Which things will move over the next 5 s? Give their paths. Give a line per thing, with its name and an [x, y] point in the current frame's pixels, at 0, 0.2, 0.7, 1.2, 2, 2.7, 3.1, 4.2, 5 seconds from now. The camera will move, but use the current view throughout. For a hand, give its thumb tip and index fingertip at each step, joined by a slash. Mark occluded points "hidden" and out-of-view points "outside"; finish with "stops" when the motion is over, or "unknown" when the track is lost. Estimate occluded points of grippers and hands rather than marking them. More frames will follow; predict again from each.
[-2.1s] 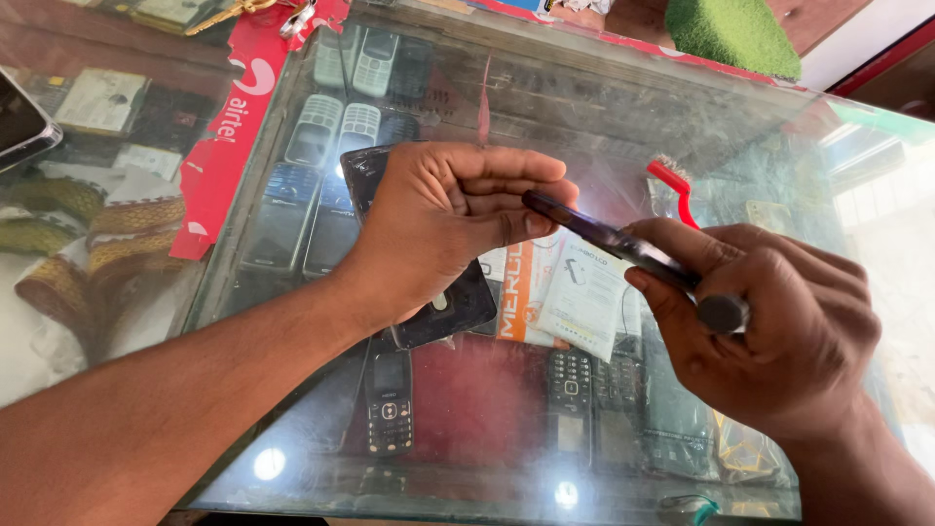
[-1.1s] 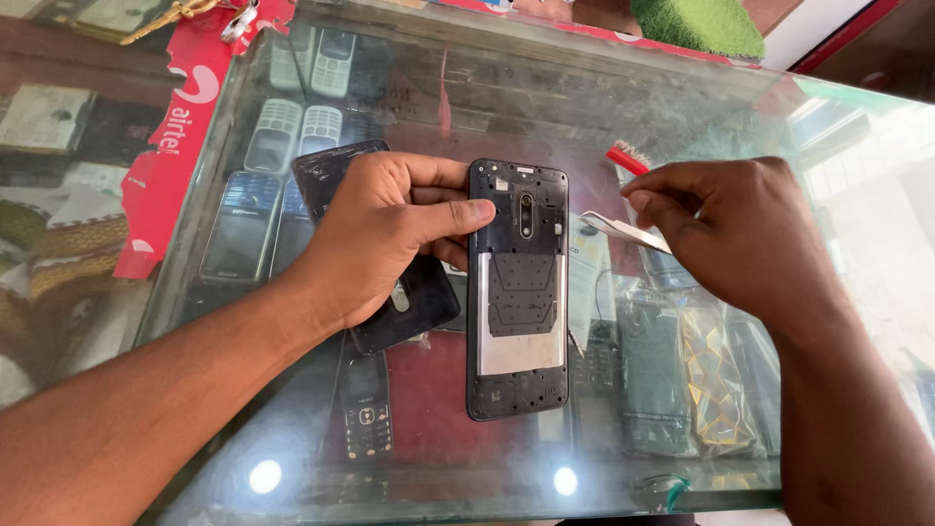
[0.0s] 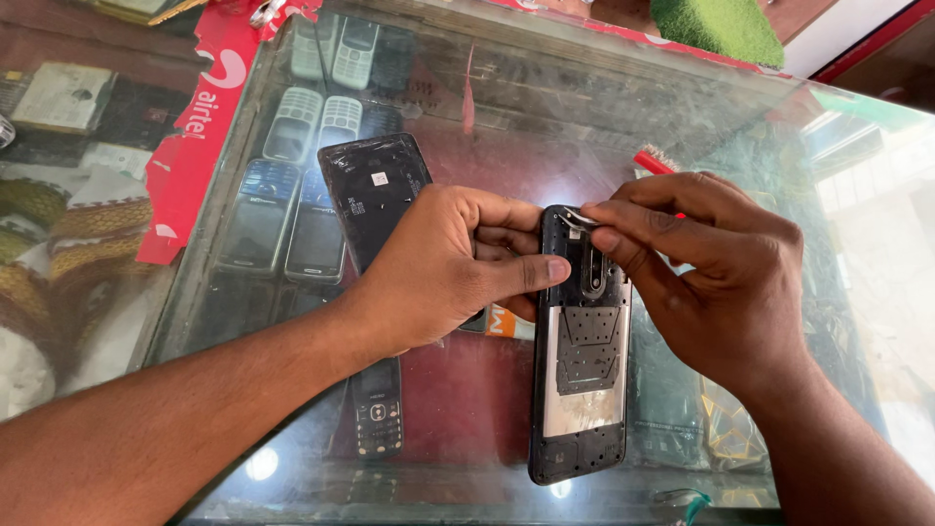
black smartphone with exposed back: [584, 343] [583, 345] [635, 269] [629, 244] [630, 249] [629, 254] [641, 232] [659, 261] [583, 327]
curved metal tweezers: [592, 224] [590, 224] [731, 231] [689, 290] [686, 304] [682, 318] [710, 319] [736, 278] [649, 246]
left hand: [561, 267]/[570, 249] [563, 269]/[572, 250] [545, 231]/[558, 190] [530, 220]/[550, 188] [528, 212]/[551, 189] [524, 211]/[550, 186] [512, 212]/[542, 184] [546, 252]/[563, 215] [560, 257]/[578, 241]
right hand: [601, 236]/[601, 202] [595, 231]/[591, 197] [611, 272]/[643, 233] [622, 262]/[650, 223] [622, 272]/[659, 240] [617, 279]/[655, 255] [655, 246]/[657, 211] [651, 266]/[680, 235] [633, 253]/[644, 180]

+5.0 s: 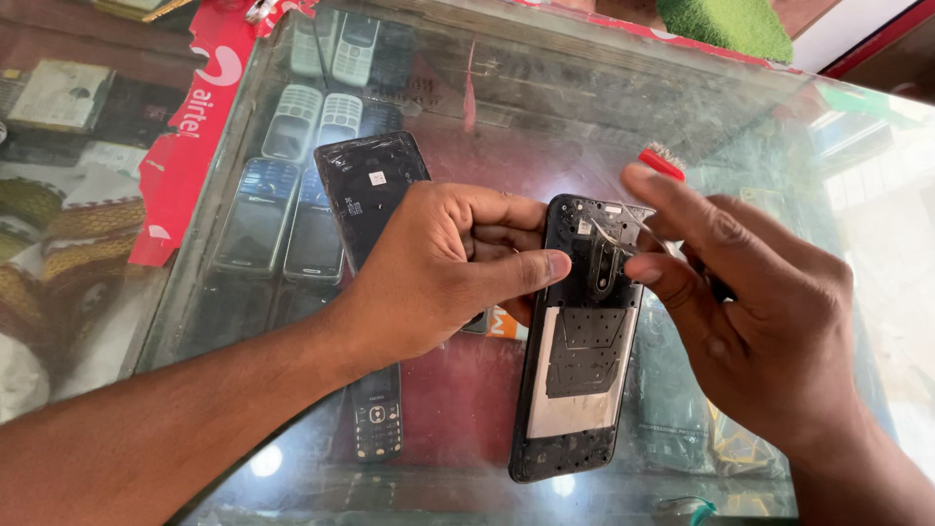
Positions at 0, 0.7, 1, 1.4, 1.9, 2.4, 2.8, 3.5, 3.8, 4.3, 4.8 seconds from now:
black smartphone with exposed back: [581, 336] [580, 352] [575, 356] [575, 365] [577, 366] [578, 372] [576, 367] [598, 311] [594, 298] [592, 294] [597, 291]
curved metal tweezers: [650, 251] [677, 265] [671, 270] [641, 246] [641, 243] [641, 242] [676, 244] [692, 200] [711, 224] [715, 217] [703, 256]
left hand: [558, 263]/[576, 246] [566, 282]/[582, 256] [560, 283]/[578, 259] [563, 294]/[585, 268] [565, 300]/[588, 263] [567, 304]/[589, 274] [561, 295]/[587, 269] [543, 246]/[560, 220] [542, 236]/[560, 196] [540, 232]/[563, 186] [545, 237]/[567, 185]
right hand: [633, 259]/[645, 183] [667, 225]/[629, 221] [664, 245]/[633, 220] [656, 239]/[674, 220] [651, 231]/[679, 219] [647, 232]/[678, 222] [639, 223]/[669, 219] [708, 199]/[670, 198] [682, 248]/[669, 205] [679, 239]/[662, 187] [673, 253]/[674, 212]

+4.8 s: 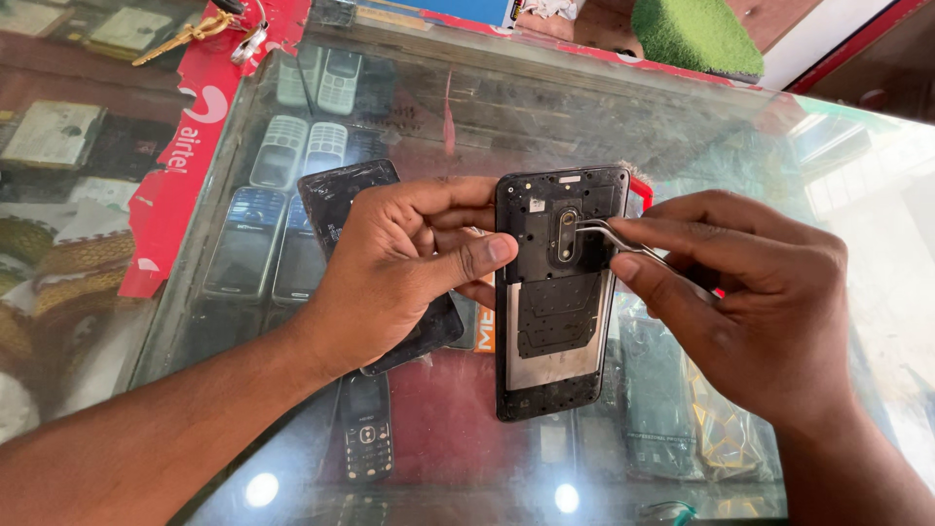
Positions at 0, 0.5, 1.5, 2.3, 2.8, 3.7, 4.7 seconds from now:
black smartphone with exposed back: [558, 292] [558, 293] [557, 299] [566, 287] [566, 278] [571, 267] [565, 293]
curved metal tweezers: [652, 257] [658, 257] [644, 255] [639, 253] [622, 256] [622, 242] [632, 242]
right hand: [625, 256]/[624, 219] [629, 255]/[637, 213] [639, 258]/[631, 219] [647, 258]/[649, 220] [636, 283]/[630, 238] [632, 252]/[630, 208] [636, 259]/[623, 216]

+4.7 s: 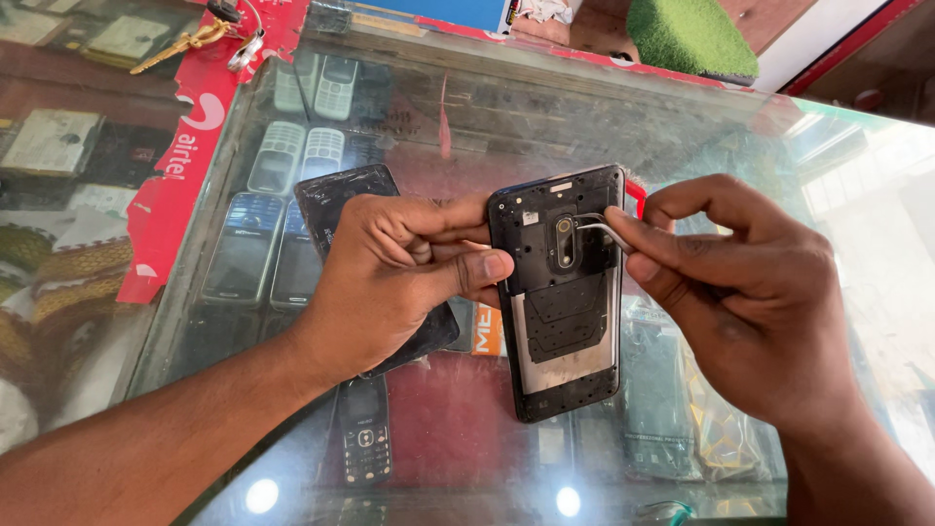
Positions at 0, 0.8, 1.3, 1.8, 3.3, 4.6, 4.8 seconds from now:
black smartphone with exposed back: [561, 295] [554, 298] [560, 324] [558, 339] [561, 330] [569, 279] [567, 269]
curved metal tweezers: [627, 244] [695, 234] [615, 247] [570, 247] [665, 207] hidden hidden
left hand: [501, 261]/[525, 204] [496, 249]/[516, 204] [510, 270]/[533, 224] [519, 288]/[545, 244] [507, 276]/[533, 236] [398, 176]/[429, 165] [414, 188]/[437, 172]
right hand: [631, 260]/[618, 218] [673, 230]/[681, 188] [624, 245]/[629, 217] [591, 248]/[591, 225] [655, 218]/[652, 172] [586, 326]/[583, 262] [598, 312]/[597, 264]

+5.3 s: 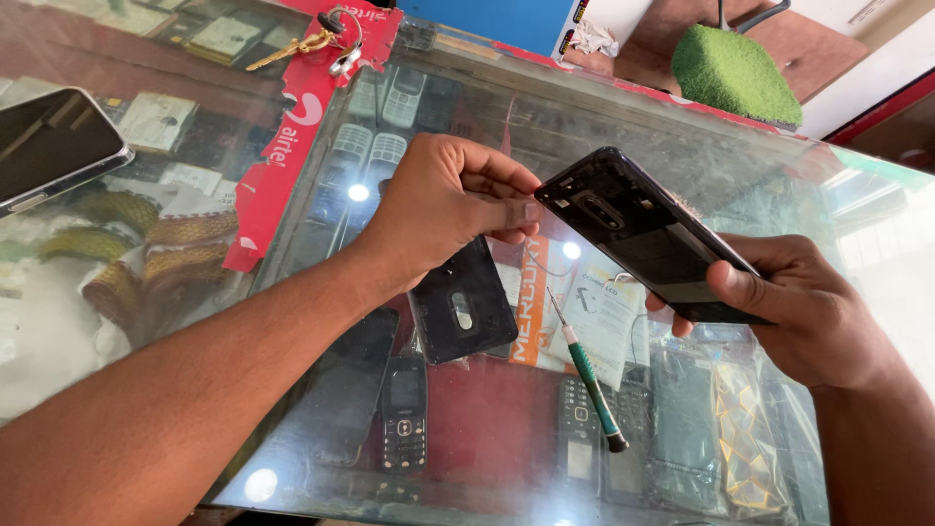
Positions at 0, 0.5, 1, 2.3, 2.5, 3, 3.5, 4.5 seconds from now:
black smartphone with exposed back: [650, 241] [652, 237] [626, 264] [646, 238] [647, 239] [644, 234] [623, 262] [609, 292]
green-handled screwdriver: [580, 359] [580, 359] [580, 359] [580, 359] [580, 359] [580, 359] [580, 359] [828, 195]
left hand: [532, 207]/[536, 187] [513, 207]/[531, 179] [472, 161]/[498, 134] [537, 205]/[540, 187] [539, 207]/[540, 186] [532, 208]/[536, 185] [574, 235]/[593, 217] [576, 247]/[598, 224]
right hand: [717, 267]/[658, 269] [689, 284]/[666, 253] [638, 310]/[647, 245] [711, 269]/[665, 272] [713, 269]/[664, 269] [698, 277]/[663, 269] [687, 262]/[631, 268] [924, 243]/[893, 233]

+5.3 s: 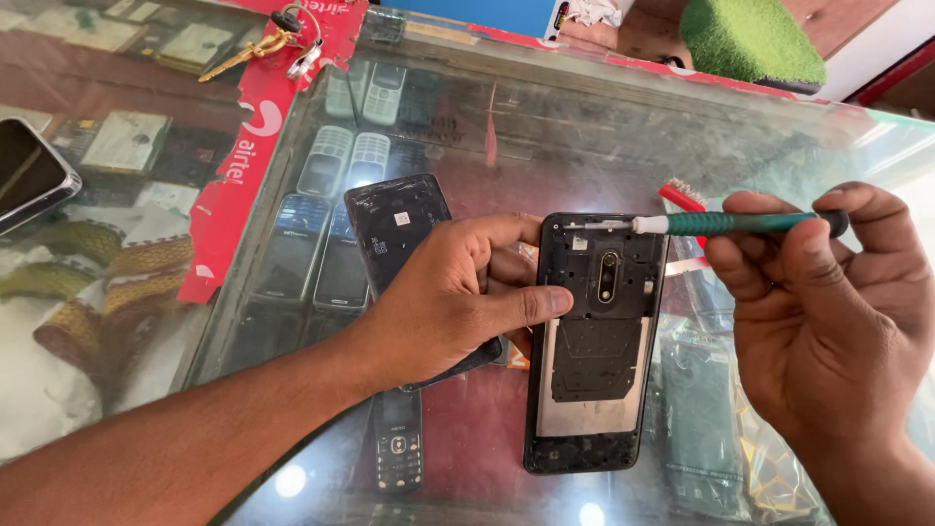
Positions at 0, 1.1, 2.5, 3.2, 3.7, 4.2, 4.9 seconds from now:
green-handled screwdriver: [701, 224] [688, 229] [688, 231] [691, 231] [694, 232] [781, 239] [707, 380]
right hand: [820, 230]/[826, 227] [808, 237]/[824, 232] [810, 241]/[826, 232] [815, 242]/[830, 230] [821, 238]/[832, 230] [855, 172]/[849, 169] [650, 296]/[636, 258]

